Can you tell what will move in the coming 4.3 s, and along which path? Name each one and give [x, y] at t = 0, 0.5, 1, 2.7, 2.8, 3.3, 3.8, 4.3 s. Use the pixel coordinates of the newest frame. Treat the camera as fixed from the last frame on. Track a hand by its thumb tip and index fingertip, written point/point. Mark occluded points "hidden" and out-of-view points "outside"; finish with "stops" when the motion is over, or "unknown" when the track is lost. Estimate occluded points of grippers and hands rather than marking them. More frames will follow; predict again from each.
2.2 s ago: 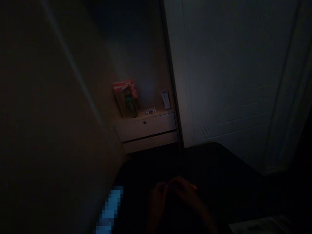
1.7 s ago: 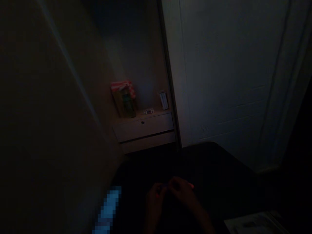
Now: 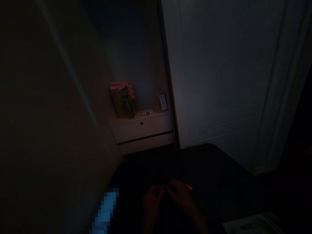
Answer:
red clay lump: [155, 198] [155, 196] [156, 194] hidden [149, 186] [152, 194] [152, 195] [151, 196]
left hand: [164, 188]/[162, 189] [164, 188]/[162, 188] [163, 187]/[163, 188] [151, 185]/[152, 186] [149, 186]/[150, 184] [147, 188]/[154, 196] [155, 191]/[156, 206] [158, 190]/[157, 191]
right hand: [169, 187]/[166, 189] [168, 188]/[166, 189] [169, 186]/[169, 188] [167, 181]/[166, 188] [167, 184]/[165, 186] [166, 179]/[167, 189] [162, 181]/[167, 195] [169, 177]/[167, 191]

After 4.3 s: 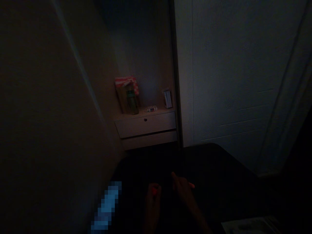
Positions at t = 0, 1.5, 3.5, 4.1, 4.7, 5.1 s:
left hand: [161, 186]/[159, 187] [162, 187]/[159, 204] [166, 183]/[169, 179] unknown
right hand: [172, 174]/[170, 187] [196, 174]/[197, 167] [145, 200]/[157, 183] [149, 185]/[156, 177] [149, 218]/[156, 188] [156, 192]/[160, 173]

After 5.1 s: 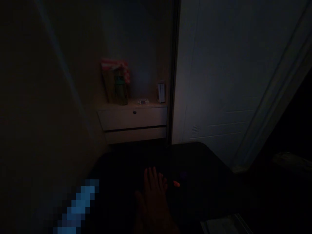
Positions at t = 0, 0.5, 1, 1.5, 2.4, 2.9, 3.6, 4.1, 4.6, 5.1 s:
right hand: [137, 194]/[144, 172] [182, 177]/[179, 169] [183, 175]/[182, 167] [148, 190]/[143, 180] [148, 189]/[145, 185] [149, 188]/[144, 188] [150, 187]/[147, 185] [150, 187]/[148, 189] [149, 188]/[148, 192] [148, 190]/[146, 187]

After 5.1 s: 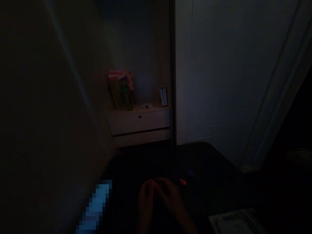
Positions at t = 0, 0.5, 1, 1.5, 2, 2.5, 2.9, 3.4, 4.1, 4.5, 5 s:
right hand: [157, 185]/[155, 183] [157, 185]/[154, 185] [158, 185]/[154, 184] [158, 185]/[154, 185] [158, 186]/[154, 187] [158, 185]/[155, 189] [158, 185]/[156, 189] [158, 184]/[157, 186] [158, 184]/[157, 187] [159, 185]/[158, 189] [159, 185]/[159, 190]

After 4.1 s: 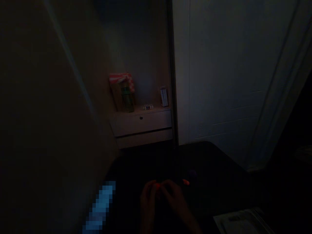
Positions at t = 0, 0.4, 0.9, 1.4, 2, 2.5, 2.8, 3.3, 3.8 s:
right hand: [161, 185]/[159, 188] [161, 185]/[161, 190] [162, 186]/[162, 190] [163, 186]/[163, 190] [164, 181]/[161, 182] stops

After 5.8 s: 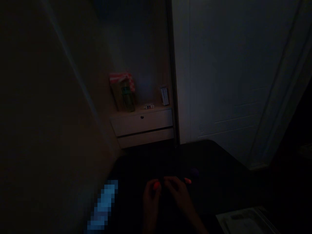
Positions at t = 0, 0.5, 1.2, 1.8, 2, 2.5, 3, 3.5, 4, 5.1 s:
right hand: [165, 180]/[164, 179] [164, 183]/[163, 182] [164, 183]/[162, 184] [165, 183]/[162, 182] [164, 184]/[162, 182] [164, 187]/[164, 185] [164, 183]/[164, 187] [170, 178]/[167, 183] [174, 176]/[172, 176] [170, 178]/[167, 177]

